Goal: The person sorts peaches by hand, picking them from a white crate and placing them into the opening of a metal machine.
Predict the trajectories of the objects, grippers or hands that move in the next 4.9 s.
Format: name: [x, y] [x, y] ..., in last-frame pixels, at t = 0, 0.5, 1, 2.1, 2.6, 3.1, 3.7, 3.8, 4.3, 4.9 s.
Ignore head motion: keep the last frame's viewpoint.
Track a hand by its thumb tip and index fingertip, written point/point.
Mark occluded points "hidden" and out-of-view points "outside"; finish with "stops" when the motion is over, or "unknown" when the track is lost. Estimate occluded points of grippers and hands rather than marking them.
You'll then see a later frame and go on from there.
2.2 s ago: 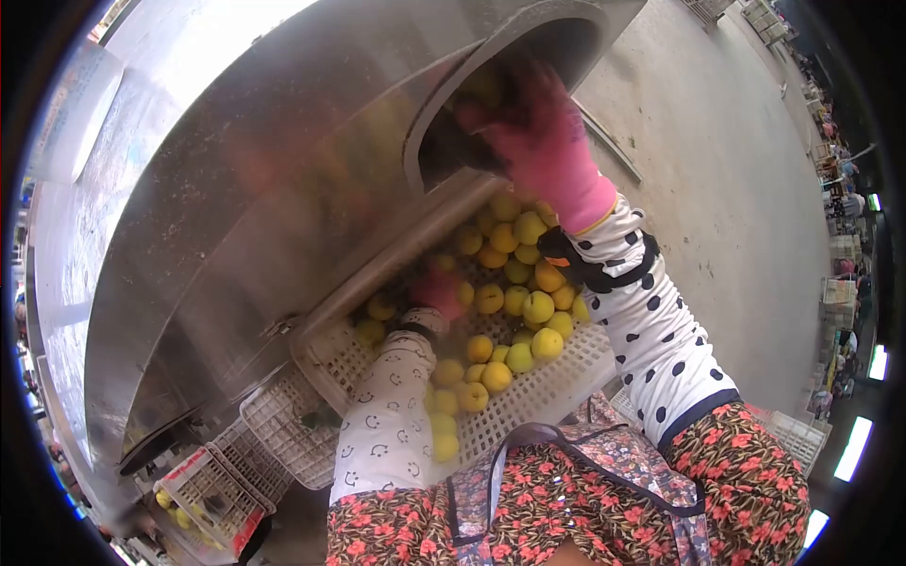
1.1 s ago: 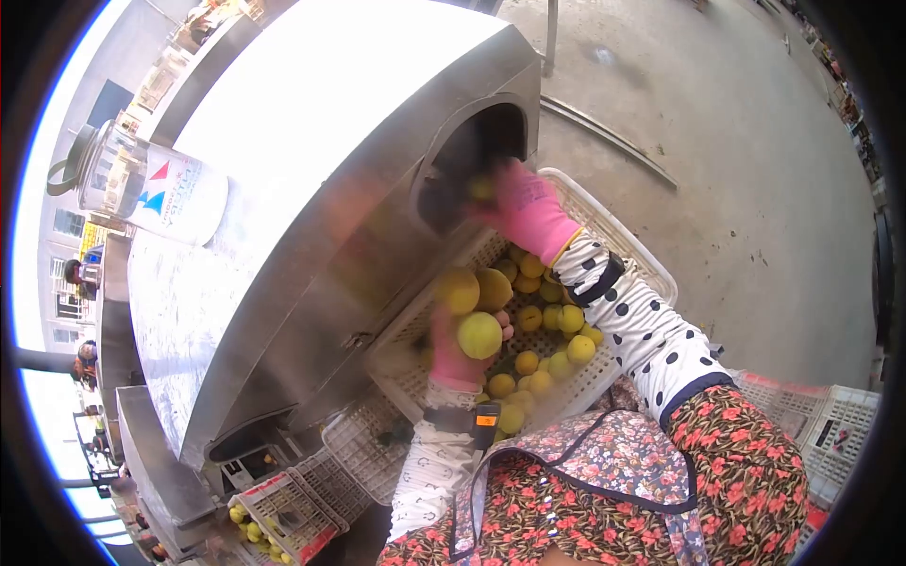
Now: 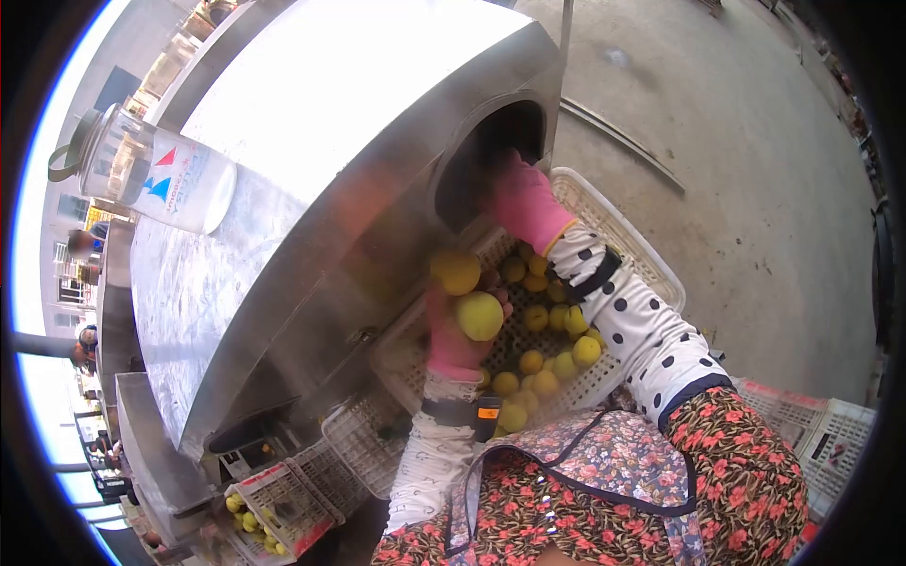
yellow peach: [454, 270] [501, 255] [496, 195] hidden hidden hidden hidden hidden hidden hidden
pale green peach: [478, 316] [488, 304] [481, 281] hidden hidden hidden hidden hidden hidden hidden
golden yellow peach: hidden hidden hidden [577, 266] [551, 266] [495, 192] hidden hidden hidden hidden
yellow-green peach: hidden hidden hidden hidden hidden hidden hidden [567, 274] [484, 201] hidden
yellow-green peach: hidden hidden hidden hidden hidden hidden hidden [572, 322] [550, 318] [500, 285]
yellow peach: hidden hidden hidden hidden hidden hidden [558, 317] [567, 310] [531, 307] [451, 293]
yellow peach: hidden hidden hidden hidden hidden hidden [545, 347] [556, 341] [530, 345] [478, 344]
left hand: [423, 280]/[472, 263] [463, 261]/[493, 244] [485, 265]/[476, 243] [541, 369]/[522, 352] [551, 357]/[535, 338] [544, 309]/[522, 304] [557, 314]/[570, 312] [566, 309]/[578, 307] [517, 301]/[546, 309] [409, 302]/[478, 277]
right hand: [483, 203]/[492, 149] [507, 286]/[494, 210] [487, 216]/[500, 162] [585, 279]/[584, 263] [560, 285]/[542, 247] [494, 215]/[490, 164] [569, 284]/[569, 257] [564, 291]/[567, 264] [477, 220]/[490, 176] [501, 311]/[494, 240]

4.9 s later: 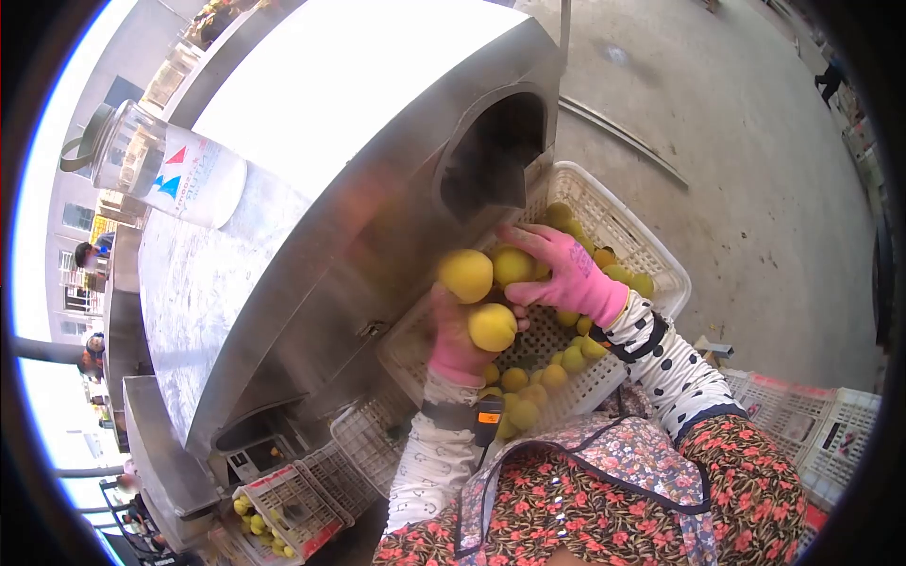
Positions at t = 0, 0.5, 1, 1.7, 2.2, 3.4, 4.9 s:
yellow peach: [464, 276] [480, 255] [504, 178] hidden hidden hidden hidden
yellow peach: [493, 327] [495, 299] [487, 283] [494, 247] hidden hidden hidden
golden yellow peach: hidden hidden hidden hidden hidden [496, 343] [495, 289]
yellow peach: hidden hidden hidden hidden hidden [479, 330] [475, 286]
yellow-green peach: hidden hidden hidden hidden hidden [483, 363] [497, 323]
left hand: [424, 285]/[490, 260] [442, 256]/[493, 251] [456, 250]/[487, 245] [522, 273]/[515, 239] [480, 348]/[471, 345] [470, 326]/[500, 330] [447, 292]/[493, 272]
right hand: [514, 294]/[505, 223] [467, 183]/[485, 137] [500, 191]/[511, 155] [488, 269]/[482, 205] [497, 231]/[503, 200] [521, 337]/[500, 298] [513, 313]/[484, 245]

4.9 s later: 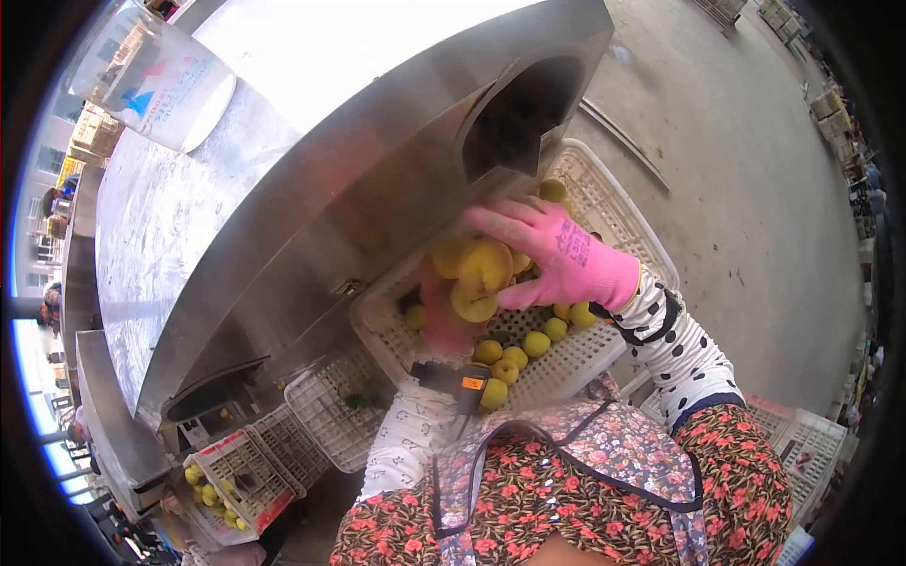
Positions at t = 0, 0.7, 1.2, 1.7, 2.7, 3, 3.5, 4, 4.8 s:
golden yellow peach: [486, 265] [510, 103] [485, 127] hidden hidden hidden hidden hidden hidden
yellow peach: [453, 255] [472, 243] [521, 149] hidden hidden hidden hidden hidden hidden
yellow-green peach: [474, 299] [488, 286] [484, 266] [523, 152] hidden hidden hidden hidden hidden
golden yellow peach: hidden hidden hidden [521, 266] [488, 271] [493, 237] [525, 143] hidden hidden
pale green peach: hidden hidden hidden [506, 312] [490, 318] [493, 295] [489, 256] [480, 240] [527, 151]
left hand: [422, 259]/[474, 241] [433, 240]/[497, 237] [466, 241]/[485, 235] [481, 254]/[532, 248] [464, 273]/[495, 256] [464, 237]/[505, 228] [463, 220]/[481, 206] [472, 241]/[476, 221] [461, 274]/[475, 266]
right hand: [501, 293]/[480, 212] [493, 124]/[521, 79] [506, 171]/[528, 126] [517, 170]/[533, 105] [493, 139]/[519, 92] [521, 235]/[514, 154] [503, 164]/[532, 118] [475, 123]/[523, 82] [511, 177]/[533, 115]

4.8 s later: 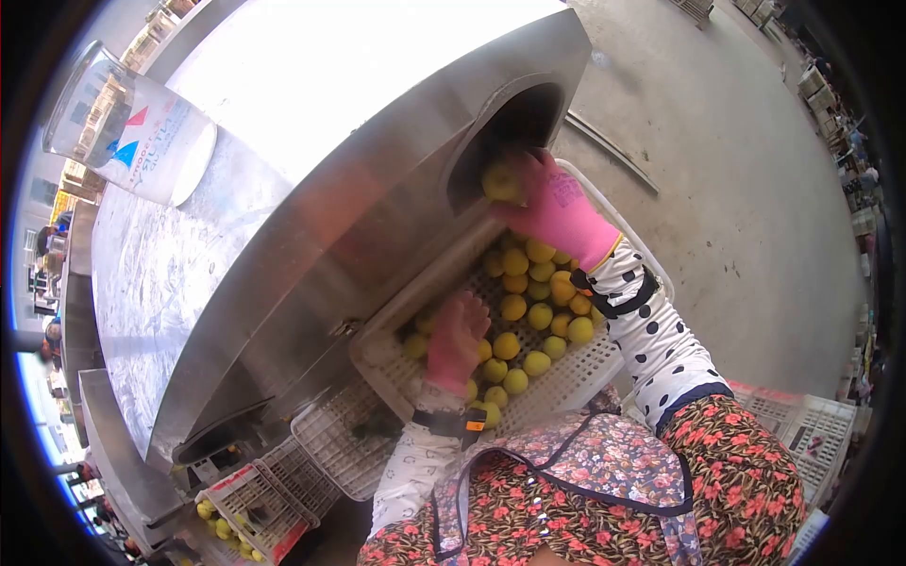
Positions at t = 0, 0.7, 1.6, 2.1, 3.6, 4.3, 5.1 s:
yellow peach: hidden hidden hidden hidden [476, 273] [493, 193] hidden
left hand: [451, 304]/[465, 295] [492, 325]/[479, 315] [525, 322]/[502, 301] [515, 343]/[493, 322] [504, 294]/[456, 247] [452, 296]/[467, 285] [422, 327]/[420, 329]
right hand: [490, 208]/[508, 145] [518, 240]/[523, 217] [456, 192]/[483, 155] [532, 334]/[519, 317] [479, 290]/[476, 226] [485, 202]/[497, 150] [466, 167]/[476, 130]

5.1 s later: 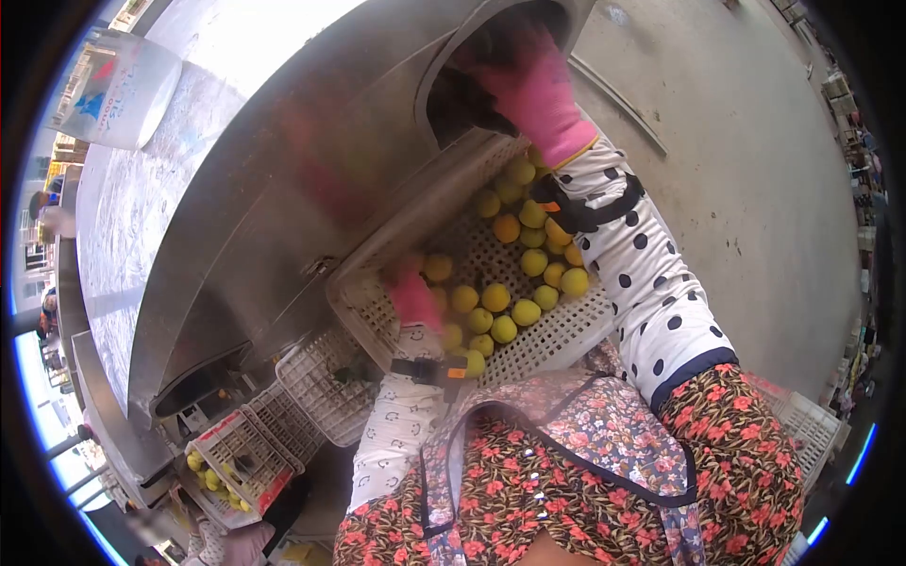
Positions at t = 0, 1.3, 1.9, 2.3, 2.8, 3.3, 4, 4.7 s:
yellow-green peach: hidden hidden hidden [491, 214] [519, 86] hidden hidden hidden
yellow peach: hidden hidden [452, 249] [456, 247] [463, 259] [487, 256] [507, 219] [517, 257]
golden yellow peach: hidden hidden [482, 239] [481, 249] [490, 257] [491, 255] [491, 251] [493, 237]
left hand: [409, 253]/[408, 257] [444, 292]/[418, 297] [471, 243]/[433, 247] [465, 255]/[453, 244] [459, 254]/[447, 238] [500, 267]/[482, 251] [515, 217]/[502, 215] [529, 272]/[514, 242]
right hand: [465, 73]/[478, 37] [485, 70]/[497, 26] [498, 210]/[506, 194] [494, 232]/[500, 187] [496, 101]/[514, 44] [511, 238]/[498, 216] [494, 315]/[483, 292] [572, 145]/[577, 60]

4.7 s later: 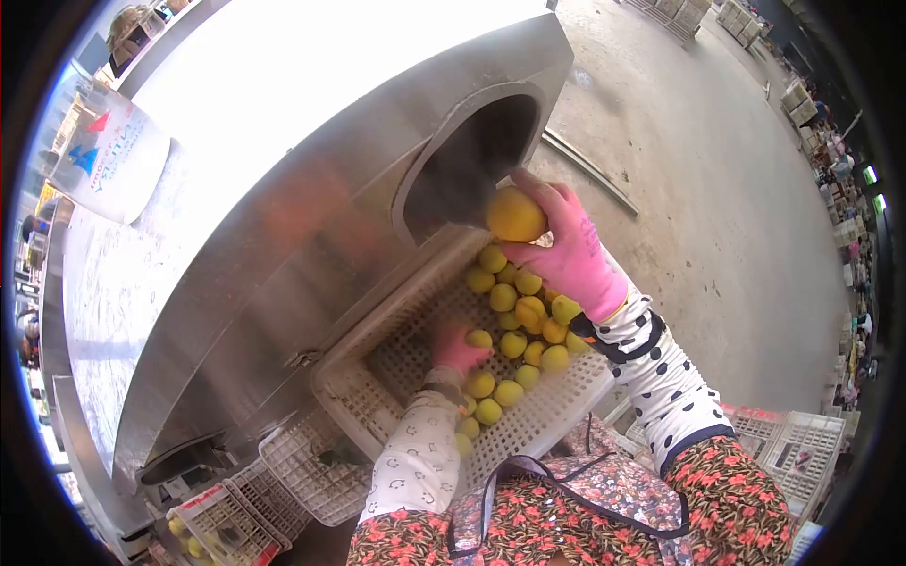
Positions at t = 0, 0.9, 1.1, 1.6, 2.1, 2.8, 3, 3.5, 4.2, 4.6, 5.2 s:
yellow peach: [478, 341] [405, 315] [434, 294] [425, 275] hidden hidden hidden hidden hidden hidden hidden
golden yellow peach: [454, 328] [450, 297] [487, 270] hidden hidden hidden hidden hidden hidden hidden hidden
pale green peach: hidden hidden hidden hidden hidden [494, 308] [492, 307] [509, 320] hidden hidden hidden
yellow-green peach: hidden hidden hidden hidden hidden [453, 377] [440, 365] [424, 336] [460, 323] [457, 201] hidden
yellow peach: hidden hidden hidden hidden hidden hidden [443, 393] [459, 378] [465, 378] [445, 321] [461, 200]
left hand: [491, 354]/[475, 328] [378, 328]/[426, 282] [386, 308]/[441, 259] [391, 280]/[442, 254] [431, 327]/[425, 327] [471, 381]/[441, 375] [454, 361]/[435, 361] [403, 342]/[454, 324] [393, 293]/[490, 324] [394, 301]/[430, 291] [412, 304]/[423, 286]
right hand: [509, 253]/[510, 179] [474, 243]/[488, 163] [478, 306]/[484, 217] [456, 210]/[475, 129] [456, 175]/[468, 133] [498, 310]/[498, 295] [495, 318]/[495, 301] [507, 358]/[505, 285] [476, 331]/[450, 242] [436, 219]/[469, 176] [439, 222]/[467, 178]

